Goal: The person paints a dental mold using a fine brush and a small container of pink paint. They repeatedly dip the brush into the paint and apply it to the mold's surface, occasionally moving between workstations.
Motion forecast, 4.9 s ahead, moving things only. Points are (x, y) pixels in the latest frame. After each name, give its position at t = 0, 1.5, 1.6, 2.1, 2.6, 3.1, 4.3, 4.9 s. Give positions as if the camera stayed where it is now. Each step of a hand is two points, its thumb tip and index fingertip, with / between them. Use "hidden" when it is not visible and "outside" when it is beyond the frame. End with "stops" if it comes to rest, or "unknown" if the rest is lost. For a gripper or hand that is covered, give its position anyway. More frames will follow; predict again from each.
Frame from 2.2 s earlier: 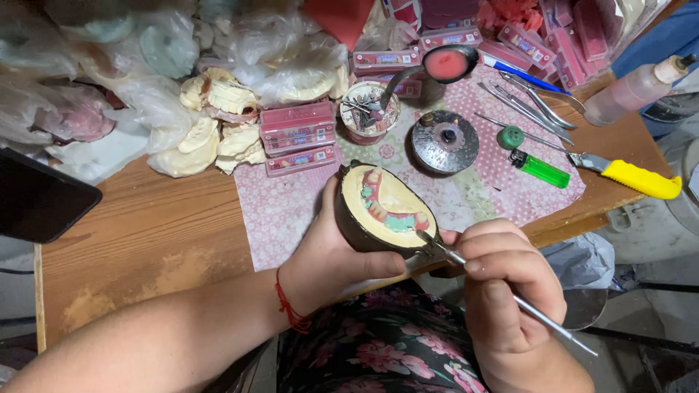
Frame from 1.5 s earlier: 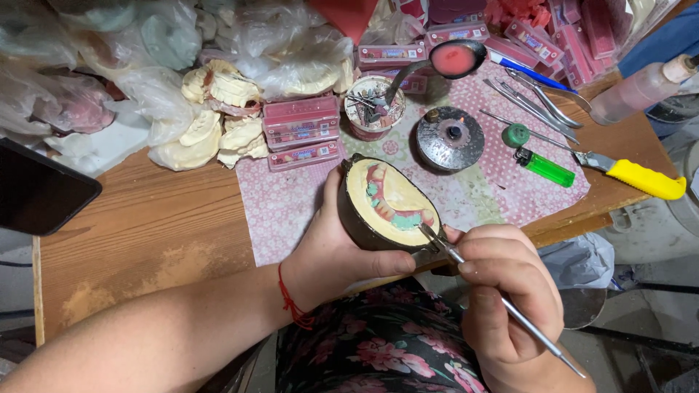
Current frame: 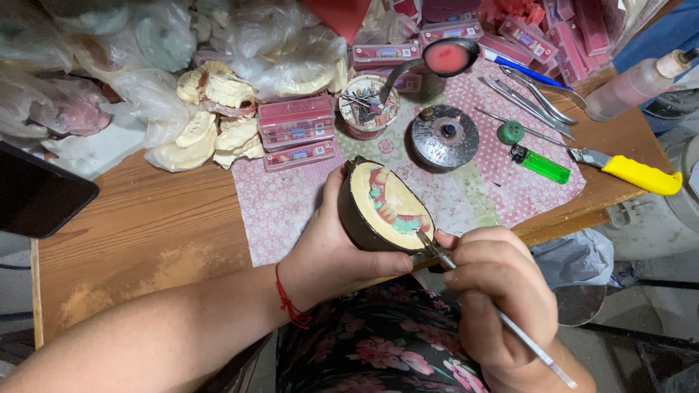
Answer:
round metal flask with dental mold: (384, 210) (388, 213) (388, 213) (390, 213) (390, 216) (392, 227) (399, 242) (397, 239)
metal wax carving tool: (496, 309) (511, 296) (511, 294) (518, 293) (520, 292) (525, 238) (520, 246) (531, 268)
left hand: (407, 264)/(365, 174) (405, 270)/(371, 175) (406, 269)/(371, 176) (403, 271)/(374, 177) (401, 271)/(380, 179) (396, 265)/(407, 198) (400, 269)/(417, 201) (399, 262)/(417, 208)
right hand: (475, 293)/(448, 283) (494, 291)/(464, 280) (491, 291)/(459, 281) (499, 290)/(471, 286) (505, 284)/(469, 276) (528, 246)/(503, 230) (526, 250)/(496, 249) (529, 278)/(501, 274)

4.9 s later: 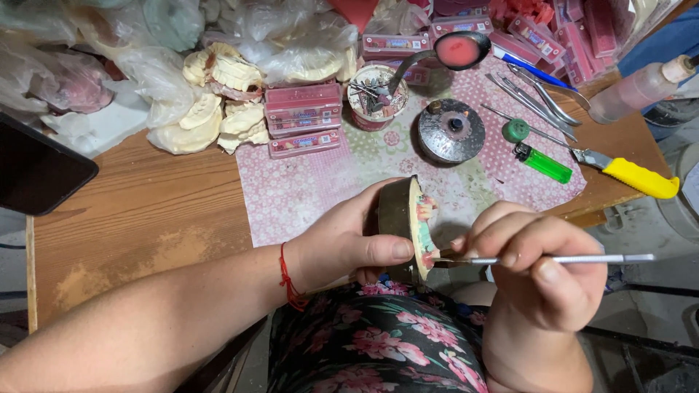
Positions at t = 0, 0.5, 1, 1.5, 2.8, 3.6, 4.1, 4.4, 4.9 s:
round metal flask with dental mold: (405, 229) (404, 228) (403, 230) (402, 232) (382, 208) (378, 208) (505, 233) outside outside
metal wax carving tool: (542, 260) (537, 304) (561, 281) (535, 244) hidden (496, 167) stops
left hand: (408, 250)/(425, 199) (407, 250)/(423, 198) (406, 249)/(423, 195) (402, 251)/(420, 197) (336, 189)/(390, 187) (332, 188)/(392, 216) (469, 190)/(518, 201) outside outside
right hand: (539, 270)/(511, 266) (521, 308)/(490, 298) (553, 286)/(522, 277) (539, 253)/(508, 245) (511, 166)/(512, 155) (523, 166)/(523, 169) (624, 212)/outside outside unknown

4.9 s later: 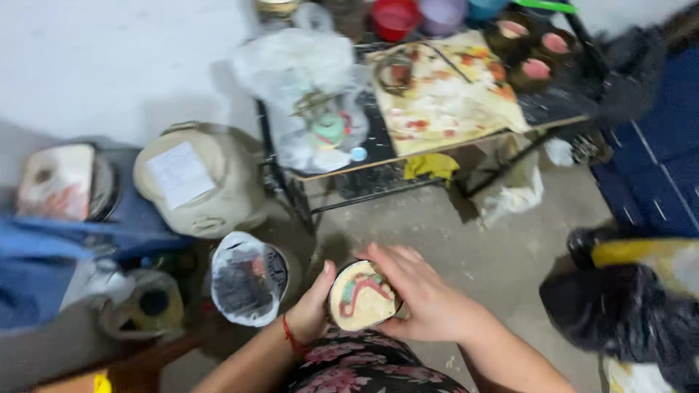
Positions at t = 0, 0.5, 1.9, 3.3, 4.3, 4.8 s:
round metal flask with dental mold: (364, 295) (461, 197) (450, 103) hidden hidden hidden
small vial of pink paint: hidden (402, 101) (386, 125) outside outside outside
left hand: (329, 263)/(382, 281) (289, 249)/(288, 251) (392, 140)/(378, 127) outside outside outside
right hand: (373, 318)/(370, 249) (455, 226)/(498, 154) (444, 96)/(462, 104) outside outside outside

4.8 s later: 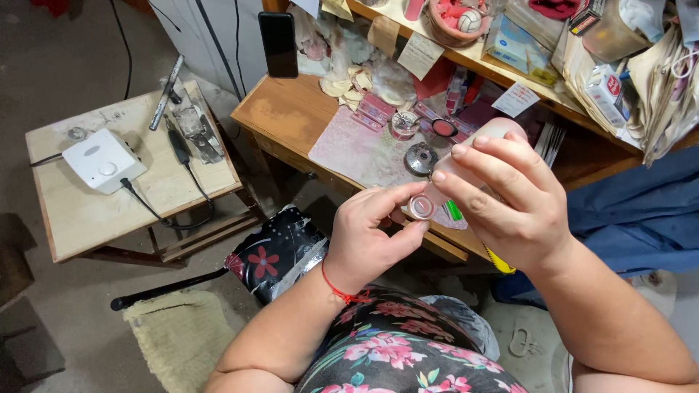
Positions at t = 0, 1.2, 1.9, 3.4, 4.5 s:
small vial of pink paint: (418, 207) (419, 202) (320, 233) (321, 249) (300, 249)
translucent refill bottle of pink liquid: (477, 153) (465, 153) outside (359, 145) (350, 151)
left hand: (421, 217)/(425, 187) (421, 214)/(421, 183) (327, 241)/(322, 217) (323, 259)/(324, 237) (304, 257)/(300, 235)
right hand: (462, 196)/(440, 178) (454, 195)/(435, 173) outside (352, 161)/(358, 136) outside

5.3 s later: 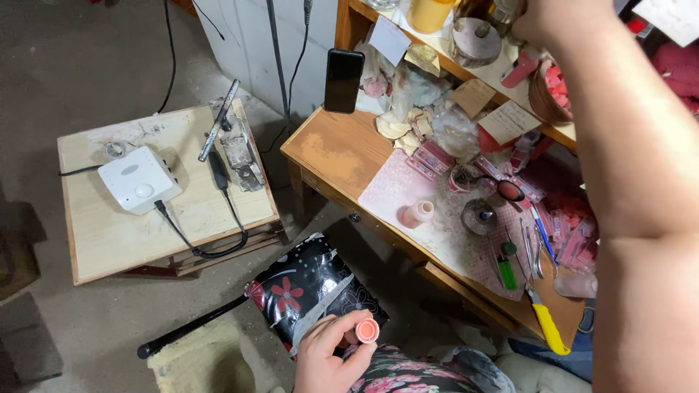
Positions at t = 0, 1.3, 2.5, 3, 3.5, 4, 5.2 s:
small vial of pink paint: (367, 331) (376, 336) (381, 331) (381, 332) (381, 337) (375, 342) outside
translucent refill bottle of pink liquid: (416, 214) (416, 214) (416, 214) (429, 186) (534, 22) hidden hidden
left hand: (369, 340)/(368, 314) (380, 345)/(378, 318) (383, 336)/(383, 318) (382, 341)/(385, 317) (382, 347)/(384, 321) (376, 349)/(378, 327) outside
right hand: (538, 44)/(539, 32) (542, 4)/(538, 16) (447, 172)/(451, 159) (418, 189)/(426, 181) (535, 25)/(554, 17) (510, 59)/(528, 59) outside

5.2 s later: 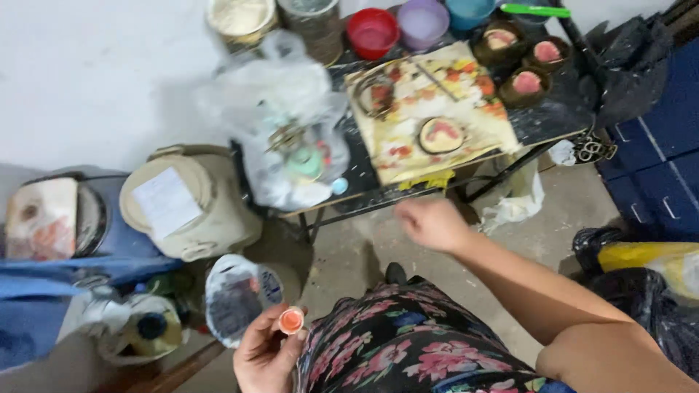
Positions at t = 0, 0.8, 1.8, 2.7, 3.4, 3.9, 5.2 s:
small vial of pink paint: (291, 321) (425, 200) (439, 161) (437, 167) (431, 172) (434, 173) (407, 155)
fine blue paintbrush: (435, 82) hidden (497, 115) (484, 107) (498, 114) (507, 112) (518, 106)
left hand: (304, 333)/(281, 311) (429, 212)/(424, 191) (438, 169)/(441, 147) (439, 174)/(441, 158) (429, 180)/(436, 162) (435, 179)/(438, 163) (412, 159)/(408, 146)
right hand: (410, 210)/(397, 214) (461, 92)/(449, 93) (469, 158)/(461, 157) (464, 139)/(460, 146) (483, 141)/(475, 148) (487, 137)/(481, 143) (508, 126)/(499, 116)

